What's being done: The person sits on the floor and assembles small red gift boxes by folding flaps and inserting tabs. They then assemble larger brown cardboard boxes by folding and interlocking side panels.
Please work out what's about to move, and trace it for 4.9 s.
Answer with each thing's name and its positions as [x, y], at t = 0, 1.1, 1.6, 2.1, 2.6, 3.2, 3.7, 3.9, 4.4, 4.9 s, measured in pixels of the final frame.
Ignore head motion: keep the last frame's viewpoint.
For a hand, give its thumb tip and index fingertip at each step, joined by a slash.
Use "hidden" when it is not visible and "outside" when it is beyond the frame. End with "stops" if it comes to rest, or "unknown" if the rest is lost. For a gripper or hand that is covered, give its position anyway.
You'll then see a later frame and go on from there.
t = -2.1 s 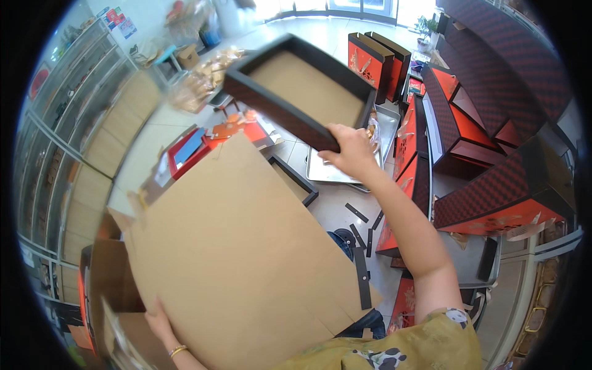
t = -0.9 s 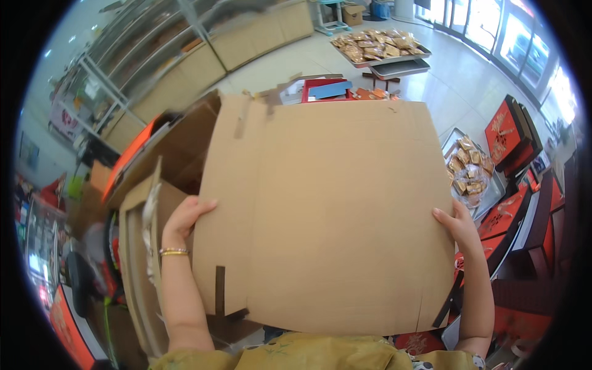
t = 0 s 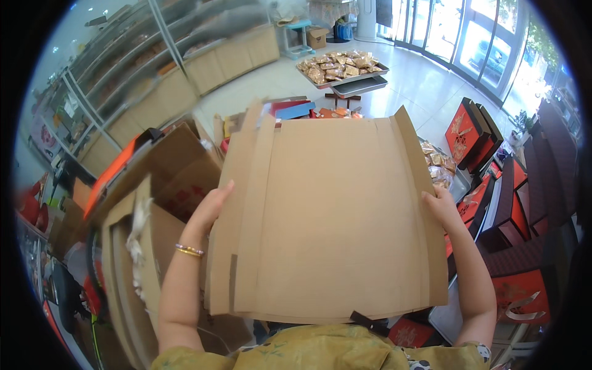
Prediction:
brown cardboard box blank with black flaps: [333, 213] [338, 213] [333, 214] [330, 220] [323, 218] [322, 198] [330, 199] [319, 203] [332, 201] [329, 191]
left hand: [229, 183]/[241, 193] [276, 204]/[272, 196] [290, 213]/[300, 210] [257, 259]/[273, 249] [280, 258]/[276, 246] [282, 262]/[296, 248] [295, 307]/[309, 254] [291, 309]/[300, 261] [280, 311]/[286, 273] [275, 293]/[285, 270]
right hand: [422, 190]/[418, 186] [397, 196]/[403, 185] [384, 195]/[373, 186] [410, 251]/[389, 257] [403, 259]/[398, 248] [373, 246]/[375, 240] [377, 241]/[376, 235] [360, 235]/[361, 231] [362, 246]/[368, 238] [351, 241]/[361, 229]

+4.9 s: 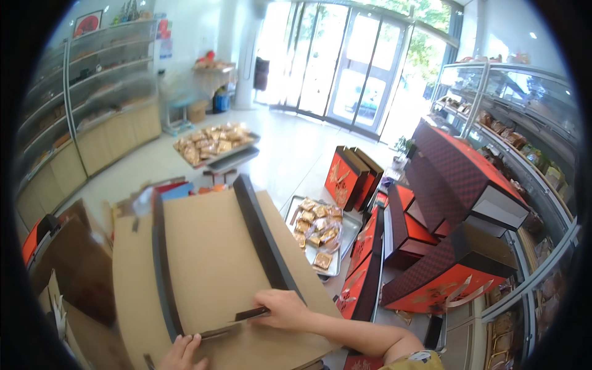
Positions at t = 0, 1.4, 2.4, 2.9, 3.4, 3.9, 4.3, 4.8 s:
brown cardboard box blank with black flaps: [217, 273] [216, 283] [224, 262] [221, 269] [218, 266] stops
small black cardboard scrap strip: hidden [291, 299] [288, 283] hidden hidden hidden hidden hidden
left hand: outside/[204, 354] [194, 348]/[192, 344] [182, 319]/[195, 308] [190, 315]/[196, 307] [142, 314]/[137, 314] [195, 341]/[191, 316] [191, 334]/[189, 329] [186, 337]/[185, 331]
right hand: [254, 315]/[259, 302] [288, 313]/[281, 313] [294, 279]/[292, 277] [271, 342]/[243, 316] [263, 329]/[236, 316] [280, 325]/[267, 303] [290, 315]/[281, 305] [289, 311]/[288, 306]

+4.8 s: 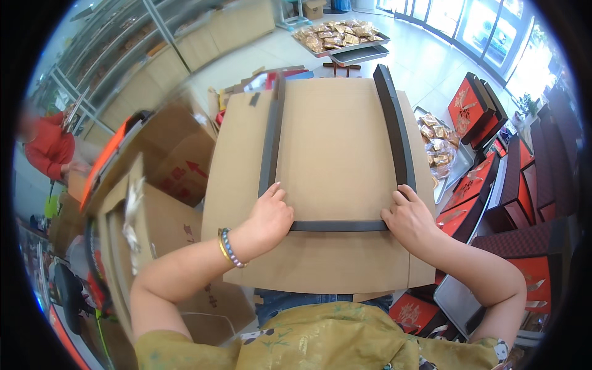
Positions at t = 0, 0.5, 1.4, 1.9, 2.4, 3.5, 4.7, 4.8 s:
brown cardboard box blank with black flaps: [333, 153] [347, 153] [354, 190] [351, 179] [337, 169] [341, 163] [338, 161] [337, 160]
left hand: [276, 224]/[277, 217] [285, 205]/[274, 179] [326, 267]/[327, 238] [304, 246]/[310, 236] [302, 222]/[301, 211] [261, 260]/[288, 234] [275, 260]/[301, 247] [281, 259]/[301, 243]
right hand: [392, 222]/[392, 216] [344, 254]/[359, 233] [428, 169]/[435, 147] [432, 182]/[418, 176] [420, 217]/[409, 205] [414, 232]/[398, 220] [412, 256]/[403, 223] [411, 256]/[399, 226]

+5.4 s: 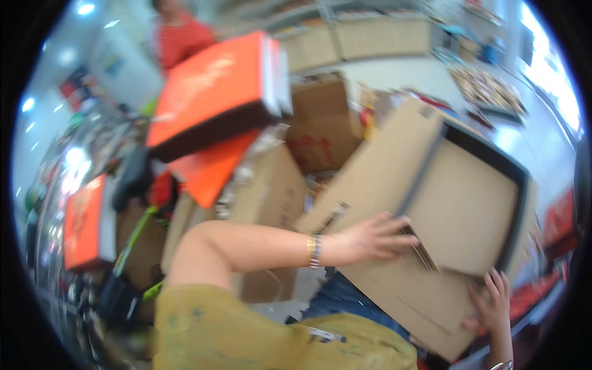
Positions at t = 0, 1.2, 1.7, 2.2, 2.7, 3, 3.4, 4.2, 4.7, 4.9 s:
brown cardboard box blank with black flaps: [462, 203] [468, 196] [467, 190] [458, 192] [451, 187] [461, 180] [514, 172] hidden hidden hidden
brown cardboard box blank with black flaps: [375, 180] [375, 180] [375, 180] [375, 180] [375, 180] [380, 238] [394, 216] [425, 222] [436, 241] [434, 241]
left hand: [372, 254]/[396, 254] [407, 215]/[412, 206] [406, 225]/[418, 205] [384, 215]/[392, 213] [372, 150]/[367, 148] [323, 150]/[308, 148] [306, 160]/[292, 157] [351, 166]/[337, 157] [370, 175]/[358, 164] [382, 177]/[371, 165]
right hand: [462, 319]/[474, 290] [488, 272]/[510, 255] [469, 267]/[487, 248] [467, 266]/[469, 260] [452, 263]/[453, 261] [442, 255]/[445, 243] [492, 216]/[499, 210] [496, 246]/[513, 236] [506, 280]/[521, 254] [507, 278]/[523, 251]

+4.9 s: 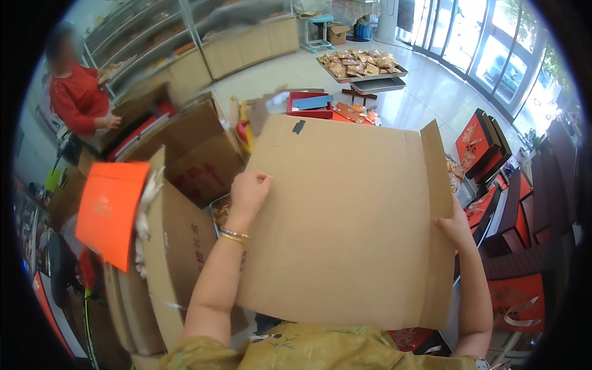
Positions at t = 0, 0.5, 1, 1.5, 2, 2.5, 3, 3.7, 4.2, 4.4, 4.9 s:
brown cardboard box blank with black flaps: [344, 220] [347, 219] [351, 216] [347, 220] [345, 226] [353, 219] [355, 210] [358, 216] [352, 217] [355, 215] [362, 211]
left hand: [271, 181]/[257, 173] [257, 171]/[248, 165] [255, 177]/[258, 177] [256, 184]/[256, 183] [256, 182]/[255, 184] [253, 189]/[256, 189] [256, 181]/[258, 181] [272, 178]/[270, 180] stops
right hand: [438, 220]/[444, 190] [447, 213]/[454, 185] [444, 210]/[447, 188] [438, 218]/[442, 200] [443, 215]/[443, 198] [438, 227]/[443, 217] [433, 147]/[438, 142] [439, 160]/[443, 153] [436, 163]/[437, 163] [429, 148]/[432, 149] [437, 132]/[444, 127]

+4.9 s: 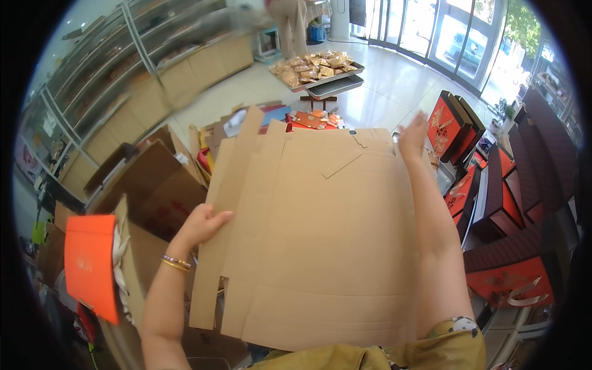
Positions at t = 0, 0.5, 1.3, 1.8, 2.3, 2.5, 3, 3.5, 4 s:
brown cardboard box blank with black flaps: [324, 233] [313, 239] [320, 239] [323, 230] [326, 235] [324, 235] [320, 236] [330, 233] [330, 235]
left hand: [228, 216]/[229, 215] [216, 221]/[218, 220] [253, 231]/[248, 216] [249, 213]/[250, 191] [284, 256]/[290, 245] [260, 300]/[271, 286] [257, 275]/[267, 267] [285, 276]/[306, 269] [280, 283]/[288, 276]
right hand: [394, 126]/[400, 120] [395, 159]/[403, 145] [394, 209]/[407, 188] [402, 219]/[410, 210] [388, 249]/[379, 239] [393, 287]/[371, 274] [384, 285]/[390, 277] [406, 252]/[406, 239] [401, 297]/[388, 294]

